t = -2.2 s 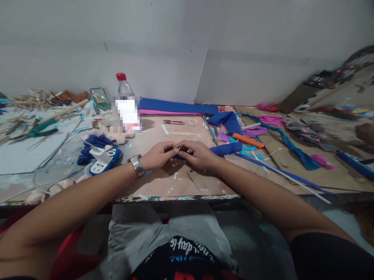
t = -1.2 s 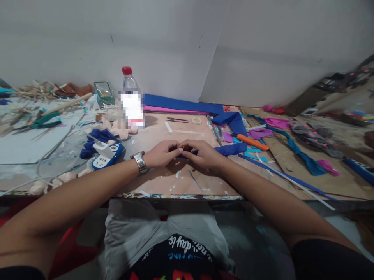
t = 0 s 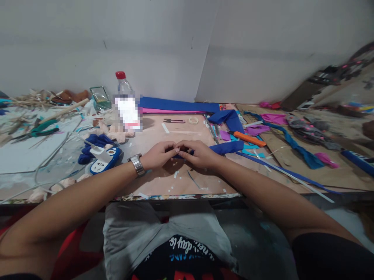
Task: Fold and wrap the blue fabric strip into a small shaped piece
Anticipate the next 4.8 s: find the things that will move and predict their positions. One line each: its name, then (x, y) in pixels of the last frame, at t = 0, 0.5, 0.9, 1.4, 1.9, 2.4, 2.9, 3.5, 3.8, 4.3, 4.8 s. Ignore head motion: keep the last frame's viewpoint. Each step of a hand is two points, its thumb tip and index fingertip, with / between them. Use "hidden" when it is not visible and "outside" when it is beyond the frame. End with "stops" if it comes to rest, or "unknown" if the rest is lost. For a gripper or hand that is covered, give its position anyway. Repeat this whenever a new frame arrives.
blue fabric strip: (217, 149) (217, 149) (218, 149) (218, 149) (218, 149) (218, 148) (218, 149) (185, 150) stops
left hand: (181, 149)/(178, 156) (181, 149)/(178, 155) (181, 149)/(179, 155) (180, 150)/(176, 155) (181, 150)/(178, 155) (181, 150)/(178, 156) (180, 150)/(177, 155) (182, 148)/(179, 146) stops
right hand: (179, 154)/(175, 152) (179, 154)/(174, 152) (179, 154)/(174, 152) (179, 155)/(174, 153) (179, 155)/(174, 153) (179, 155)/(174, 153) (179, 156)/(174, 152) (179, 148)/(178, 146) (181, 146)/(182, 145) (184, 141)/(186, 143) (185, 141)/(187, 144)

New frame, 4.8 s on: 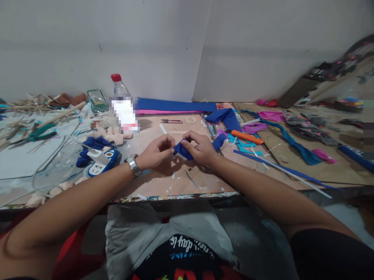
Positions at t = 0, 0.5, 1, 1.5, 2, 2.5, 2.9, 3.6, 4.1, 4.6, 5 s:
right hand: (181, 141)/(183, 144) (182, 141)/(184, 144) (181, 141)/(184, 144) (181, 140)/(184, 143) (183, 138)/(185, 142) (179, 142)/(185, 144) (177, 149)/(183, 149) (175, 154)/(180, 152) (178, 146)/(182, 146) (180, 144)/(181, 144) (184, 138)/(185, 140)

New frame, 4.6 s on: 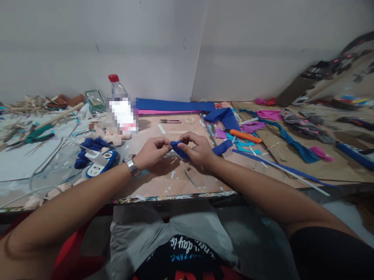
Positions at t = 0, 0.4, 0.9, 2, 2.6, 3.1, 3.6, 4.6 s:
right hand: (178, 144)/(179, 144) (182, 138)/(183, 139) (175, 147)/(180, 148) (174, 150)/(179, 151) (182, 137)/(184, 141) (179, 143)/(181, 143) stops

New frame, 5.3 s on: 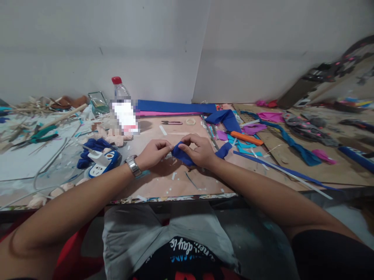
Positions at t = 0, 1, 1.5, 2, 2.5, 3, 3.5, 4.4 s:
left hand: (174, 148)/(171, 154) (171, 146)/(169, 150) (179, 149)/(176, 148) stops
right hand: (178, 145)/(180, 145) (180, 145)/(181, 144) (175, 148)/(180, 149) (174, 152)/(182, 154) (175, 150)/(179, 150) (176, 149)/(174, 145) (178, 145)/(181, 145) (175, 148)/(177, 143)

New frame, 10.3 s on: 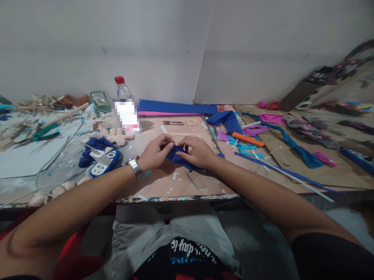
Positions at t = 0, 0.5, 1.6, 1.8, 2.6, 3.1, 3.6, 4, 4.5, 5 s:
left hand: (174, 144)/(174, 143) (174, 143)/(172, 143) (177, 146)/(176, 145) (178, 147)/(175, 142) (179, 149)/(179, 141) (181, 150)/(179, 141) (177, 144)/(174, 137) stops

